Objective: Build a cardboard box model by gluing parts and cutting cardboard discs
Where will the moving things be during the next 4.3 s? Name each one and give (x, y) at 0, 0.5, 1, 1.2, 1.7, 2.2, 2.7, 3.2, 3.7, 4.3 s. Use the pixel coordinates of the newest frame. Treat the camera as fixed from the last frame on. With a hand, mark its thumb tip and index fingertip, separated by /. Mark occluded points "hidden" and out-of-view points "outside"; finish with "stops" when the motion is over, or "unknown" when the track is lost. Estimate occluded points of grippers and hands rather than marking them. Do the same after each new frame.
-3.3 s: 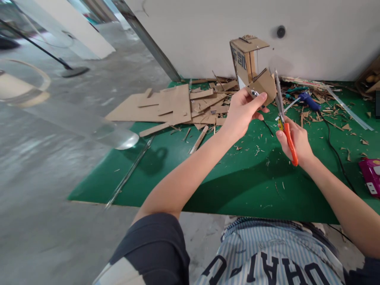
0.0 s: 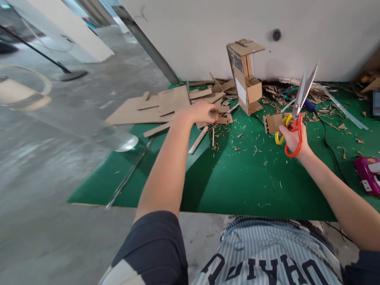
orange and yellow scissors: (296, 117) (296, 118) (296, 117) (296, 117) (294, 118) (283, 119) (281, 122) (281, 121) (283, 120) (280, 122)
small cardboard piece: (273, 123) (273, 123) (273, 123) (273, 123) (270, 117) (257, 88) (263, 96) (265, 99) (259, 93) (263, 97)
right hand: (279, 126)/(283, 116) (279, 126)/(283, 117) (280, 126)/(283, 118) (279, 126)/(284, 117) (276, 124)/(282, 115) (272, 133)/(275, 114) (272, 132)/(271, 116) (272, 129)/(273, 119) (274, 128)/(276, 122) (269, 135)/(272, 118)

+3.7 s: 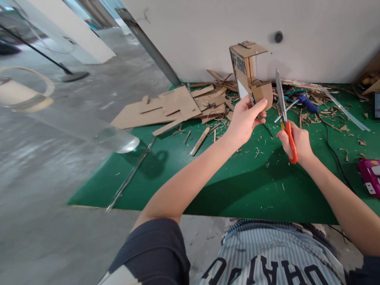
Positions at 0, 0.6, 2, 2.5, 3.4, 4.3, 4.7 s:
small cardboard piece: (262, 95) (266, 99) (268, 96) (270, 99) (265, 94) (267, 97) (263, 93)
left hand: (268, 100)/(264, 102) (275, 99)/(268, 106) (275, 102)/(266, 109) (273, 104)/(267, 111) (271, 102)/(267, 99) (273, 104)/(270, 105) (270, 98)/(266, 101)
right hand: (277, 130)/(278, 124) (272, 137)/(275, 119) (274, 137)/(276, 119) (277, 133)/(275, 121) (273, 138)/(278, 116) (280, 128)/(279, 128) (273, 138)/(278, 114)

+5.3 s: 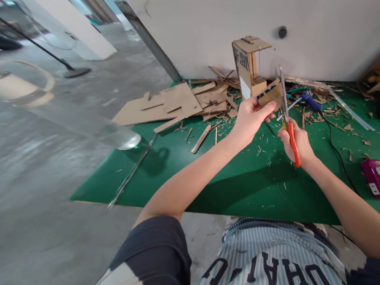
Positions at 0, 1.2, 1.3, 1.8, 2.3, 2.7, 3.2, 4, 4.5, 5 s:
small cardboard piece: (271, 95) (269, 94) (269, 94) (269, 96) (270, 93) (271, 95) (266, 93) (270, 92) (273, 95) (267, 87)
left hand: (280, 101)/(273, 105) (278, 100)/(272, 102) (279, 100)/(272, 102) (275, 101)/(274, 99) (277, 100)/(273, 102) (279, 103)/(274, 107) (273, 99)/(272, 100) (278, 100)/(273, 107) (279, 102)/(276, 107) (272, 95)/(268, 102)
right hand: (278, 129)/(278, 120) (275, 134)/(278, 117) (275, 134)/(278, 117) (280, 128)/(284, 123) (278, 138)/(280, 114) (277, 134)/(278, 120) (282, 130)/(280, 119) (276, 134)/(276, 122) (281, 126)/(281, 128) (277, 134)/(280, 117)

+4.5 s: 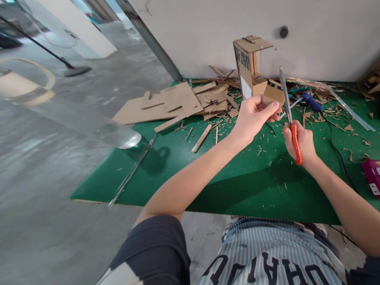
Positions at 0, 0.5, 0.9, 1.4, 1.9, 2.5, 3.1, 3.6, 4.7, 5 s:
small cardboard piece: (274, 95) (268, 86) (272, 94) (272, 94) (268, 89) (272, 93) (271, 92) (271, 90) (275, 94) (271, 90)
left hand: (280, 102)/(276, 107) (273, 94)/(269, 102) (280, 101)/(274, 107) (278, 102)/(274, 109) (273, 97)/(269, 105) (279, 99)/(275, 106) (273, 100)/(270, 108) (276, 97)/(271, 105) (281, 99)/(274, 110) (274, 97)/(269, 107)
right hand: (281, 126)/(282, 128) (278, 133)/(280, 117) (275, 135)/(278, 119) (276, 132)/(278, 122) (280, 127)/(281, 125) (276, 134)/(277, 120) (281, 126)/(281, 130) (274, 135)/(276, 121) (282, 127)/(280, 129) (284, 126)/(282, 124)

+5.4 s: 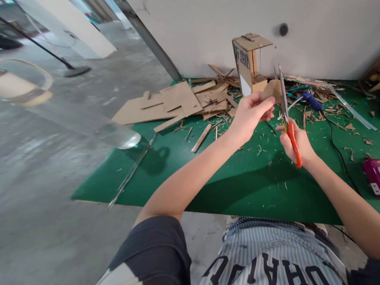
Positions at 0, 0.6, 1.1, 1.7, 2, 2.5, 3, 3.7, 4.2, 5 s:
orange and yellow scissors: (287, 120) (289, 121) (292, 117) (289, 119) (288, 120) (294, 118) (288, 119) (291, 119) (288, 119) (291, 117)
left hand: (278, 96)/(268, 108) (280, 99)/(271, 111) (274, 96)/(273, 101) (281, 99)/(274, 108) (279, 98)/(274, 107) (275, 98)/(272, 105) (276, 99)/(269, 107) (279, 99)/(274, 108) (274, 101)/(271, 106) (271, 92)/(274, 101)
right hand: (277, 133)/(278, 119) (281, 126)/(280, 123) (281, 131)/(282, 119) (279, 133)/(278, 118) (277, 134)/(279, 118) (285, 124)/(285, 127) (276, 134)/(276, 121) (283, 124)/(284, 130) (276, 135)/(277, 120) (282, 127)/(282, 125)

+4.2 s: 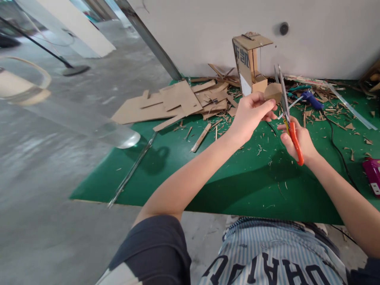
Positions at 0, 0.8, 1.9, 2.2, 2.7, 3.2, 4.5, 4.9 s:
small cardboard piece: (273, 93) (266, 87) (270, 94) (270, 91) (270, 91) (272, 96) (270, 92) (272, 95)
left hand: (275, 100)/(272, 106) (271, 91)/(274, 100) (272, 97)/(270, 105) (273, 96)/(270, 100) (277, 91)/(272, 106) (283, 96)/(276, 110) (276, 92)/(273, 105) (280, 94)/(275, 109)
right hand: (276, 135)/(277, 120) (282, 127)/(282, 124) (277, 129)/(281, 128) (276, 132)/(278, 119) (278, 131)/(279, 120) (278, 132)/(278, 121) (282, 130)/(277, 116) (281, 132)/(277, 115)

